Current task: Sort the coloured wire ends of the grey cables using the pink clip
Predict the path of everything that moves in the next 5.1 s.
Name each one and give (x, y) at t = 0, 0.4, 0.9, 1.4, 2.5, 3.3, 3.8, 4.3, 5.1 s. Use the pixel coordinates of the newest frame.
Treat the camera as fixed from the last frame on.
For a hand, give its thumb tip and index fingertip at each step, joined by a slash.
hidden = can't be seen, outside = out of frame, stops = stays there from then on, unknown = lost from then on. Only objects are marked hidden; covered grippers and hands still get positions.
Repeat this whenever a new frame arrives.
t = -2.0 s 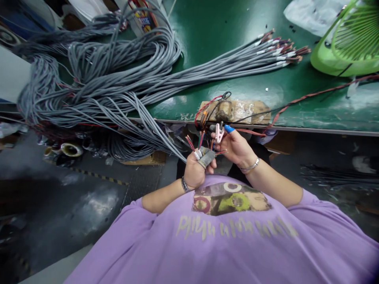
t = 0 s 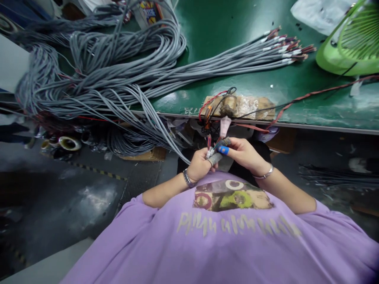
bunch of grey cables with coloured wire ends: (210, 152) (204, 148) (198, 146) (204, 147) (199, 145) (203, 148) (199, 146) (207, 142) (208, 143)
left hand: (225, 156)/(216, 160) (218, 148)/(215, 157) (212, 143)/(210, 151) (217, 146)/(214, 155) (212, 143)/(210, 148) (217, 148)/(211, 155) (212, 144)/(208, 151) (222, 143)/(216, 150) (224, 142)/(217, 150)
right hand: (220, 150)/(219, 150) (216, 148)/(219, 149) (213, 143)/(217, 146) (212, 140)/(214, 143) (214, 144)/(219, 147) (215, 145)/(220, 139) (229, 130)/(225, 135) (235, 116)/(222, 132) (230, 112)/(220, 126)

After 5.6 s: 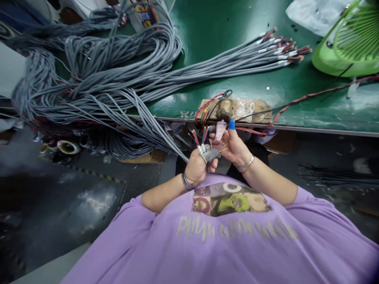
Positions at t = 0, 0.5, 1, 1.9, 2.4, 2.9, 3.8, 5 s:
right hand: (231, 115)/(215, 130) (222, 123)/(217, 131) (228, 116)/(217, 130) (223, 121)/(217, 129) (230, 119)/(219, 132) (226, 114)/(217, 128) (225, 120)/(217, 129) (225, 115)/(217, 127)

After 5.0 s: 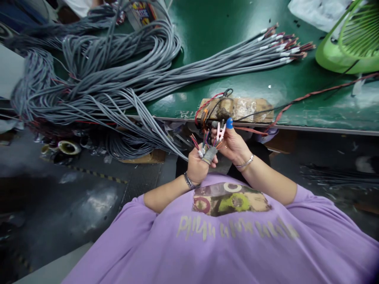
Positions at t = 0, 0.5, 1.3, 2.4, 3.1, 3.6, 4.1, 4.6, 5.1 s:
left hand: (215, 148)/(213, 154) (214, 151)/(213, 155) (218, 151)/(213, 154) (223, 160)/(213, 162) (216, 155)/(212, 161) (211, 149)/(212, 156) (218, 147)/(215, 153) (218, 150)/(214, 155) (217, 150)/(210, 155)
right hand: (225, 114)/(218, 127) (233, 114)/(216, 129) (229, 116)/(217, 131) (214, 154)/(215, 153) (212, 148)/(214, 148) (229, 128)/(222, 140) (229, 116)/(217, 132) (230, 115)/(217, 130) (221, 124)/(218, 132)

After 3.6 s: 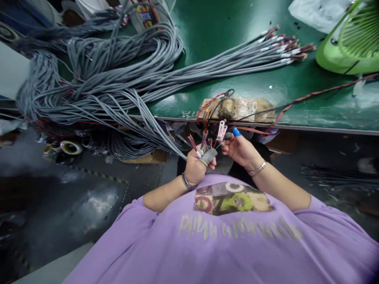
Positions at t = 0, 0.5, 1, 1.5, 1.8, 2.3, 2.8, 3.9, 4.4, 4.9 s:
bunch of grey cables with coloured wire ends: (200, 153) (204, 149) (205, 151) (200, 153) (205, 152) (206, 154) (195, 155) (205, 153) (202, 156) (192, 151)
left hand: (213, 148)/(213, 155) (219, 146)/(216, 152) (220, 149)/(216, 154) (219, 149)/(211, 154) (221, 149)/(213, 152) (222, 152)/(213, 153) (209, 149)/(206, 155) (221, 148)/(215, 154) (218, 151)/(213, 156) (208, 148)/(206, 152)
right hand: (231, 127)/(223, 139) (230, 115)/(219, 131) (232, 114)/(218, 129) (222, 123)/(219, 131) (229, 114)/(217, 129) (232, 114)/(217, 128) (238, 123)/(224, 137) (229, 113)/(218, 127) (238, 117)/(221, 130) (231, 125)/(225, 137)

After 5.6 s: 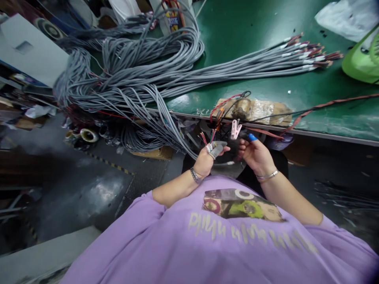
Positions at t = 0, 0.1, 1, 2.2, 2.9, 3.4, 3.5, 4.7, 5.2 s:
bunch of grey cables with coloured wire ends: (210, 147) (210, 147) (217, 157) (214, 154) (214, 152) (211, 151) (211, 151) (213, 148) (220, 145)
left hand: (224, 145)/(224, 145) (224, 145)/(225, 144) (232, 158)/(229, 158) (227, 154)/(221, 160) (227, 153)/(220, 159) (223, 150)/(218, 157) (224, 151)/(218, 157) (226, 150)/(220, 157) (232, 147)/(227, 153)
right hand: (248, 133)/(247, 139) (249, 136)/(249, 141) (230, 152)/(233, 151) (223, 150)/(225, 150) (223, 150)/(225, 149) (224, 151)/(226, 151) (223, 151)/(223, 148) (247, 132)/(239, 143) (249, 115)/(232, 133)

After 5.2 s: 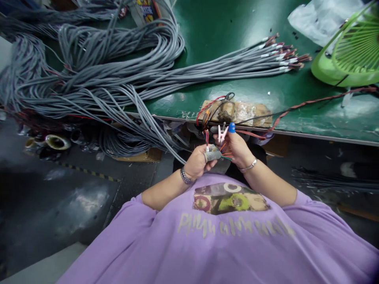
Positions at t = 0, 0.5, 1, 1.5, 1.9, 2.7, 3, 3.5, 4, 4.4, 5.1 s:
right hand: (234, 120)/(219, 137) (232, 117)/(217, 132) (229, 120)/(217, 132) (222, 125)/(220, 135) (228, 119)/(217, 133) (232, 117)/(217, 131) (229, 119)/(217, 131) (226, 122)/(218, 133) (230, 117)/(219, 131) (234, 118)/(219, 132) (229, 121)/(218, 133)

